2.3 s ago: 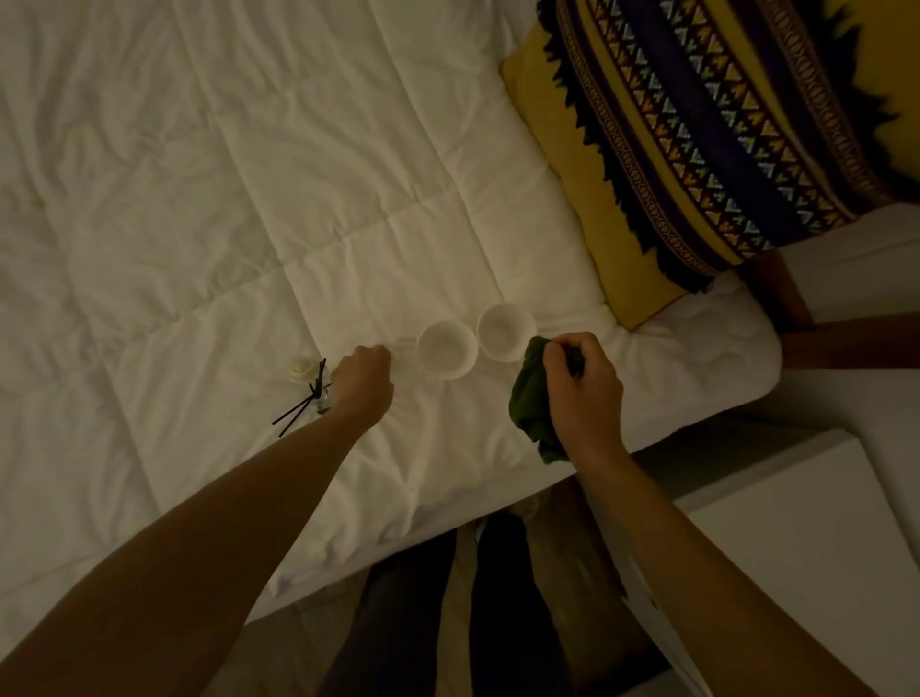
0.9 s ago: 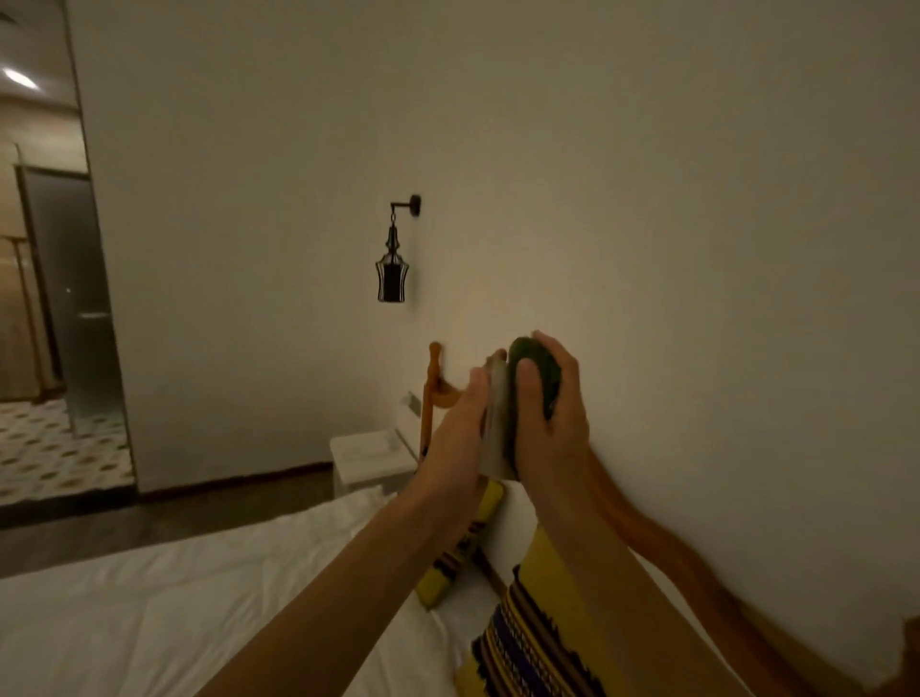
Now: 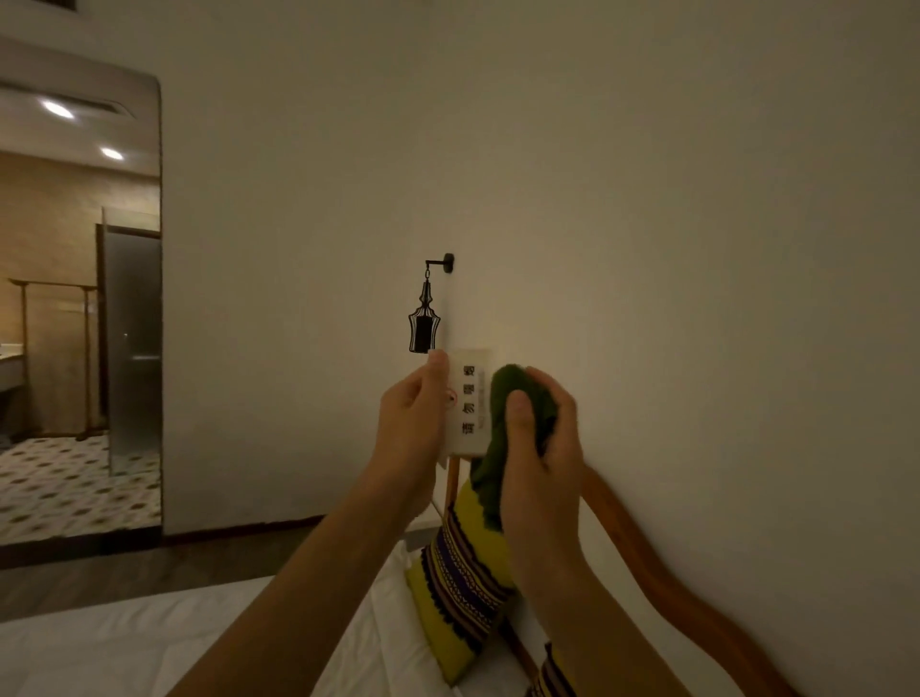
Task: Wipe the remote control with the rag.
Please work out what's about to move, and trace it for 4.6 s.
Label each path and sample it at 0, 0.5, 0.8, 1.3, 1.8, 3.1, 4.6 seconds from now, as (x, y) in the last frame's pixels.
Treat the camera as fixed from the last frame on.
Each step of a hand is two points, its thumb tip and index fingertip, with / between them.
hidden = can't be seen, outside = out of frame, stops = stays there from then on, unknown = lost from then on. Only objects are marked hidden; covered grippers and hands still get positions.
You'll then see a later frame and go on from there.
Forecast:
green rag: (506, 424) (517, 435) (536, 408) (509, 399) (496, 364) (443, 510) (519, 499)
white no-smoking sign block: (467, 402) (465, 416) (493, 381) (478, 368) (439, 385) (389, 426) (426, 487)
left hand: (437, 354)/(468, 381) (491, 381)/(495, 402) (513, 367)/(534, 383) (497, 358)/(532, 406) (473, 369)/(517, 411) (419, 389)/(436, 408) (460, 478)/(440, 477)
right hand: (528, 392)/(533, 369) (530, 399)/(530, 377) (541, 392)/(543, 370) (508, 378)/(511, 350) (487, 359)/(494, 327) (467, 435)/(462, 420) (474, 401)/(477, 431)

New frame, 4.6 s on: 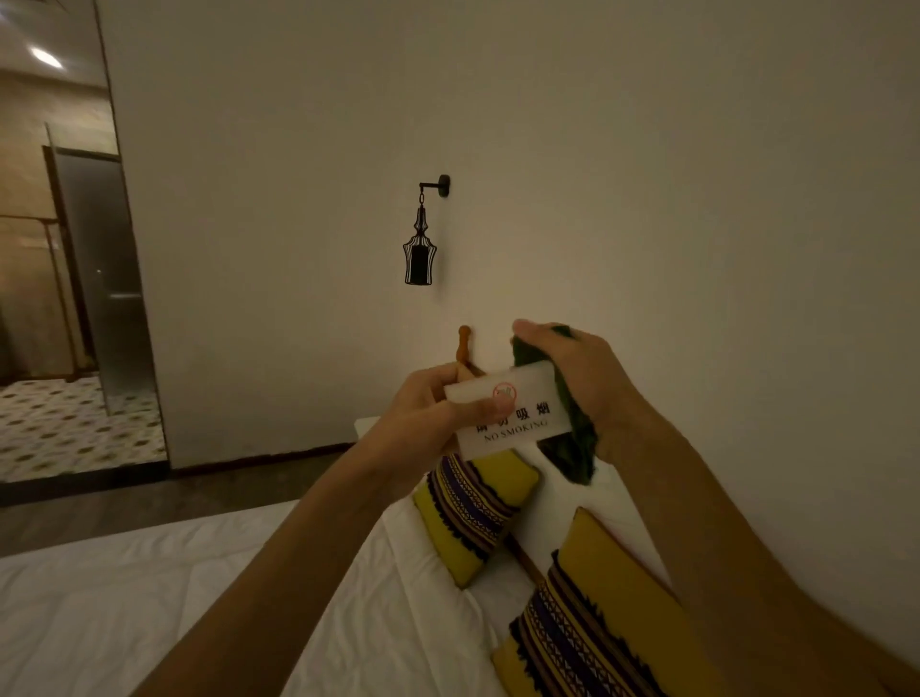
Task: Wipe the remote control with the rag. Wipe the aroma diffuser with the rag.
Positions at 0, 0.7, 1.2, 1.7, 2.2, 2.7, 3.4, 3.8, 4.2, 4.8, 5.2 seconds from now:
green rag: (568, 424) (471, 659) outside outside outside outside outside (526, 520) (587, 449) (612, 419) (592, 399)
white no-smoking sign block: (509, 411) (453, 581) outside outside outside outside outside hidden hidden hidden hidden
glass reed diffuser with white flower: hidden outside outside outside outside outside outside (502, 496) (582, 419) (612, 369) (587, 338)
left hand: (509, 403)/(484, 403) (454, 577)/(434, 604) outside outside outside outside outside/(427, 689) (511, 482)/(505, 469) (557, 372)/(575, 399) (578, 322)/(589, 364) (556, 289)/(561, 320)
right hand: (517, 321)/(518, 354) (462, 571)/(474, 582) outside outside outside outside (455, 679)/(472, 655) (539, 475)/(527, 459) (607, 395)/(598, 384) (630, 334)/(607, 337) (615, 310)/(607, 311)

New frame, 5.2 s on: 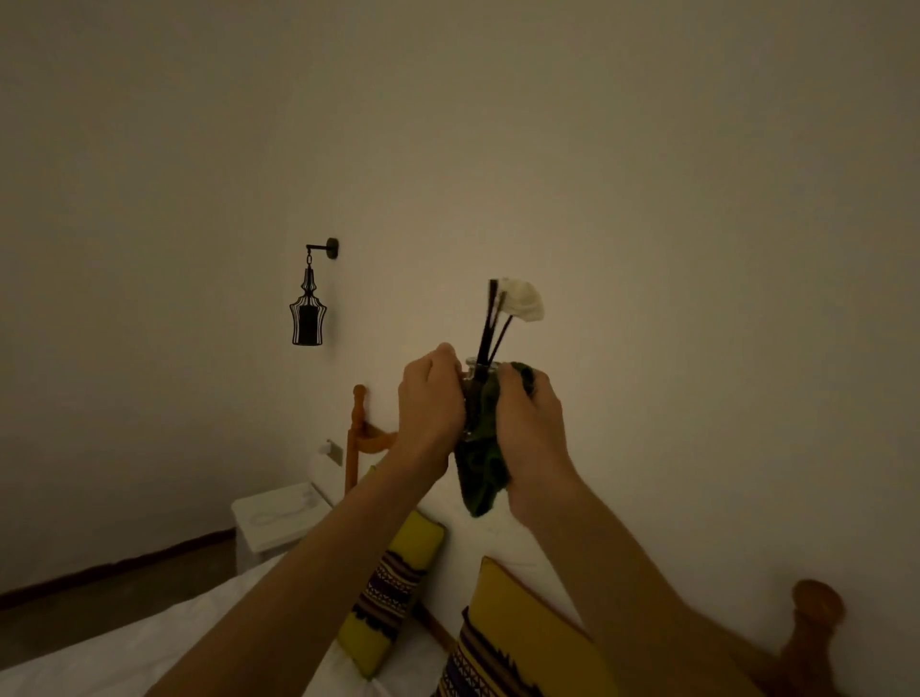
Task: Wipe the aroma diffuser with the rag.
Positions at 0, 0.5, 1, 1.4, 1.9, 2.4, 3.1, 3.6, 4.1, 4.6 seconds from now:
green rag: (484, 448) (532, 406) (524, 465) (536, 428) (521, 487) (531, 441) (495, 506) (518, 480) (531, 460) (517, 475)
glass reed diffuser with white flower: (476, 395) (515, 387) (528, 423) (514, 422) (516, 437) (514, 433) (501, 454) (515, 409) (507, 382) (492, 400)
left hand: (448, 355)/(454, 382) (481, 357)/(502, 369) (463, 348)/(524, 397) (474, 399)/(494, 412) (457, 374)/(500, 396) (491, 395)/(501, 414) (490, 392)/(500, 430) (523, 366)/(528, 393) (496, 339)/(513, 361) (481, 355)/(499, 374)
right hand: (496, 371)/(491, 371) (534, 367)/(530, 366) (534, 387)/(515, 390) (555, 408)/(563, 394) (534, 421)/(509, 426) (533, 421)/(538, 404) (506, 448)/(487, 447) (540, 428)/(509, 423) (521, 423)/(538, 406) (519, 428)/(535, 420)

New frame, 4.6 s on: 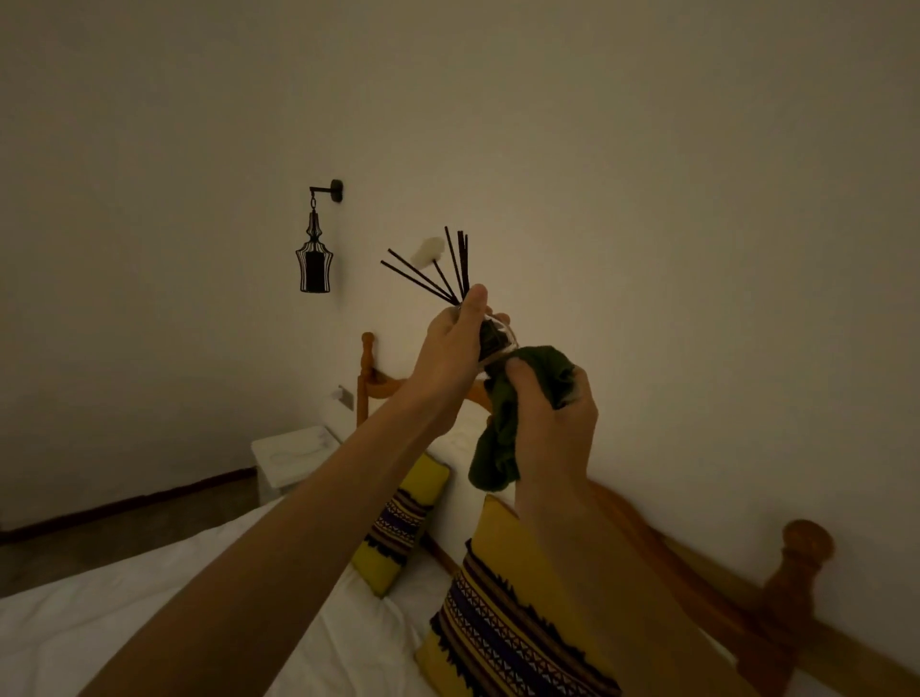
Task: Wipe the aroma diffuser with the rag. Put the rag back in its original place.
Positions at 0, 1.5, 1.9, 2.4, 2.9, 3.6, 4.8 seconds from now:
green rag: (510, 410) (376, 687) outside outside outside outside hidden
glass reed diffuser with white flower: (486, 333) (337, 609) outside outside outside outside hidden
left hand: (477, 288)/(496, 309) (351, 583)/(344, 591) outside outside outside outside unknown
right hand: (514, 364)/(531, 355) (369, 624)/(344, 650) outside outside outside outside unknown

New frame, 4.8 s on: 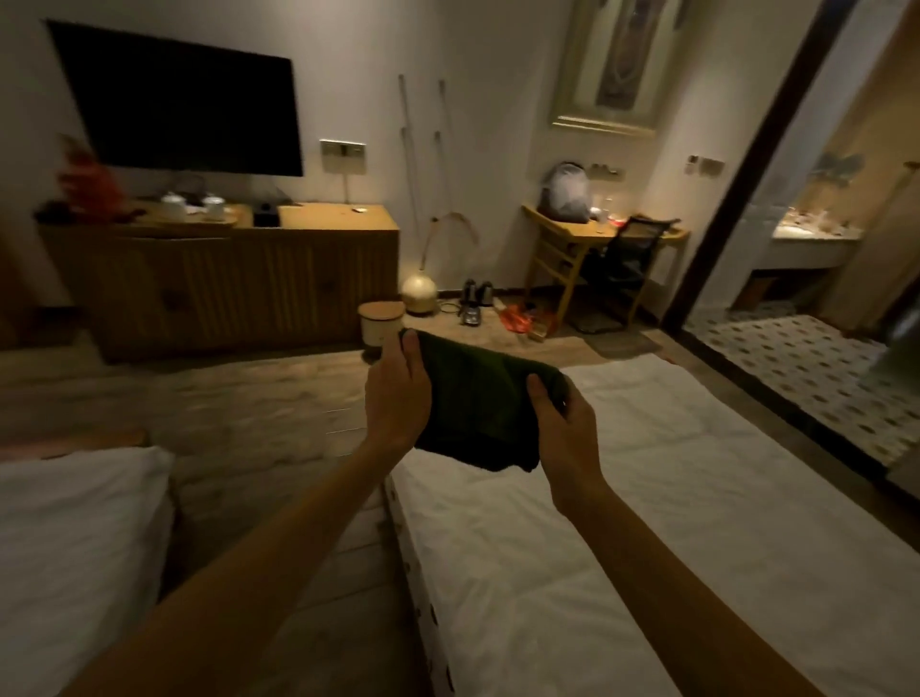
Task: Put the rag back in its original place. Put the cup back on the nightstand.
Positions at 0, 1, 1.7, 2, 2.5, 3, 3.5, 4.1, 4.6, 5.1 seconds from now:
green rag: (482, 404) (303, 247) (306, 202) (320, 187) (319, 189) (319, 193) (322, 217) stops
left hand: (409, 334)/(418, 350) (279, 227)/(278, 235) (285, 186)/(290, 197) (299, 178)/(302, 182) (301, 188)/(304, 185) (304, 194)/(307, 192) (303, 224)/(306, 224) (313, 206)/(314, 201) (335, 180)/(340, 169) (372, 179)/(384, 170)
right hand: (532, 376)/(528, 369) (334, 225)/(334, 234) (331, 189)/(330, 193) (341, 180)/(339, 183) (337, 188)/(337, 189) (338, 196)/(337, 196) (341, 224)/(341, 224) (342, 207)/(344, 206) (354, 184)/(366, 177) (378, 181)/(395, 174)

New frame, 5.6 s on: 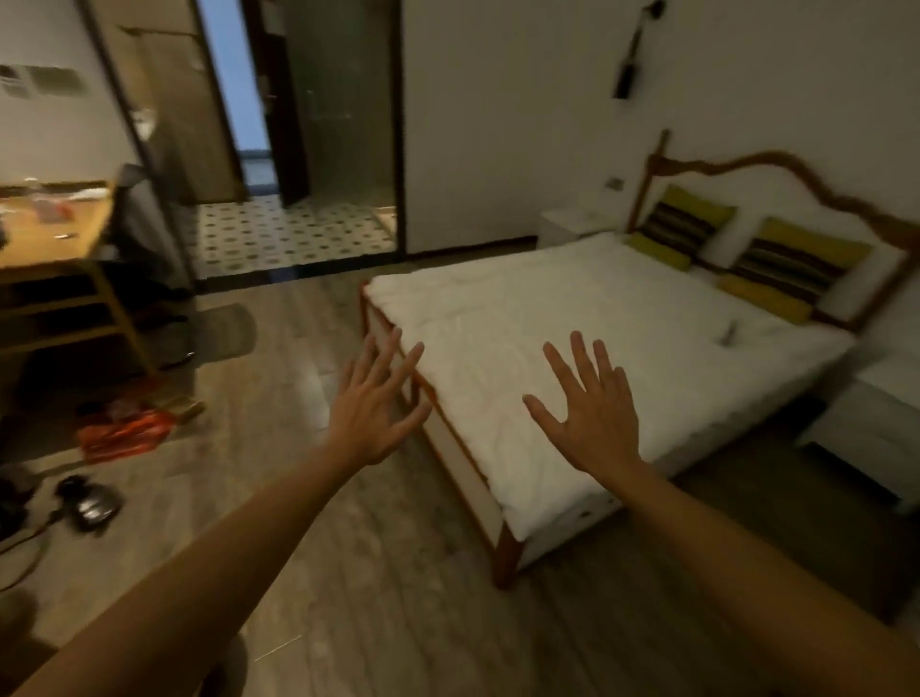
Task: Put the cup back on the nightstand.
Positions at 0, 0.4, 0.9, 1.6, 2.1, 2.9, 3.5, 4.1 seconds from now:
left hand: (431, 399)/(418, 343) (642, 391)/(638, 342) (753, 331)/(752, 297) (834, 293)/(831, 271) (831, 287)/(830, 264) (815, 285)/(807, 264) (786, 301)/(758, 291) (769, 323)/(741, 320)
right hand: (531, 398)/(555, 346) (752, 421)/(788, 384) (867, 373)/(905, 355) outside (913, 309)/outside (863, 291)/(866, 282) (811, 305)/(802, 295) (774, 327)/(755, 314)

